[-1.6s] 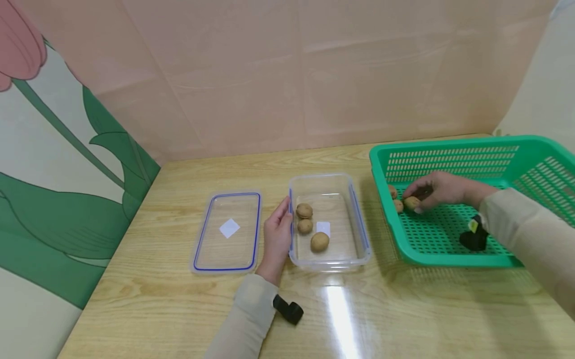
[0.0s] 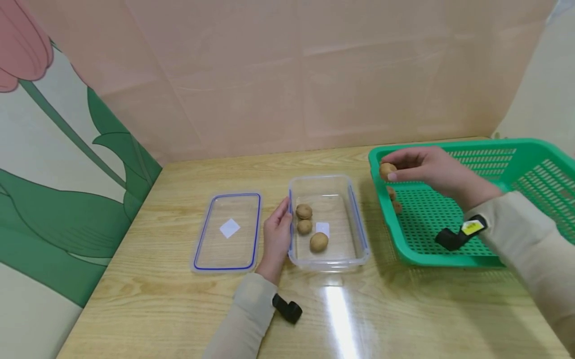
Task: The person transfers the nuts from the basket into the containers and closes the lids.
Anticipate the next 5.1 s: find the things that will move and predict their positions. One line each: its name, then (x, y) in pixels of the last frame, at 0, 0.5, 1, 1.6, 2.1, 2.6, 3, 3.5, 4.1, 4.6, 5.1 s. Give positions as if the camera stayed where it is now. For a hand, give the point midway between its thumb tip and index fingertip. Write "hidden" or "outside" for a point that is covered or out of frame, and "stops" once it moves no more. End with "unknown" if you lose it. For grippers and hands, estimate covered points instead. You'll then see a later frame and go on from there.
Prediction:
brown walnut: (388, 171) (358, 176) (324, 196) (304, 216) (303, 229) (301, 238) stops
right hand: (397, 170) (367, 174) (332, 194) (312, 215) (310, 231) (308, 240) (309, 240) (306, 229) (320, 200) (345, 184) (376, 179)

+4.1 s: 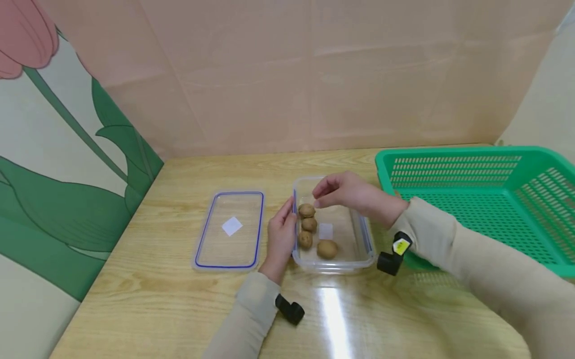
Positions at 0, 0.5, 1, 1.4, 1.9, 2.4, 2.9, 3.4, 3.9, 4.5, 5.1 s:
brown walnut: (403, 210) (403, 210) (403, 210) (403, 210) (403, 210) (403, 210) (403, 212) (403, 210) (403, 203) (406, 191) hidden
right hand: (325, 200) (352, 185) (382, 181) (402, 183) (412, 191) (407, 204) (406, 212) (405, 215) (404, 205) (409, 190) unknown

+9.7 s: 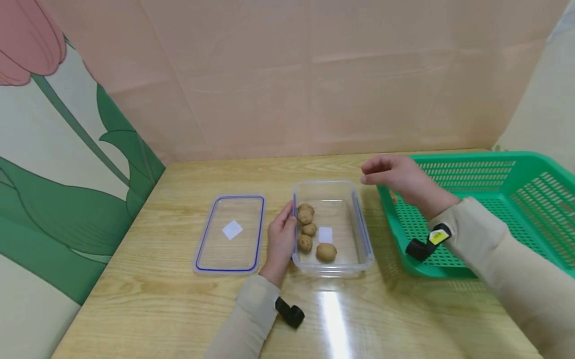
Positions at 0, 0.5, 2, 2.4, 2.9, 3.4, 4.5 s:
brown walnut: (394, 198) (394, 198) (393, 195) (393, 196) (392, 190) (398, 176) hidden
right hand: (372, 174) (398, 172) (400, 194) (402, 195) (399, 190) (403, 176) unknown

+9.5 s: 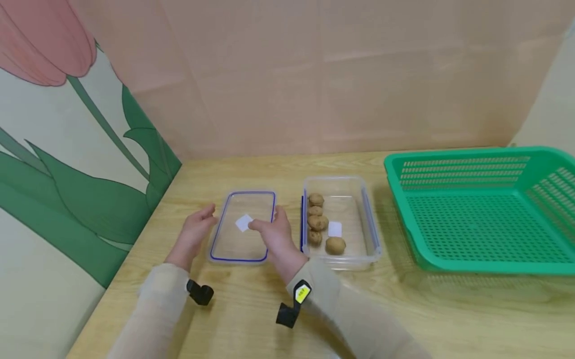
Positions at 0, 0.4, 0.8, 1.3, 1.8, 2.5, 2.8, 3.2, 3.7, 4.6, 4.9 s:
clear lid with blue seal: (243, 226) (243, 226) (240, 229) (238, 229) (234, 228) (290, 216) (316, 213) (345, 210) (341, 199) (332, 176) (336, 183)
left hand: (225, 209) (225, 216) (223, 221) (217, 223) (210, 221) (265, 205) (289, 204) (313, 200) (310, 196) (300, 193) (291, 195)
right hand: (275, 213) (277, 219) (282, 222) (279, 223) (280, 219) (335, 214) (365, 211) (393, 206) (392, 200) (388, 184) (396, 187)

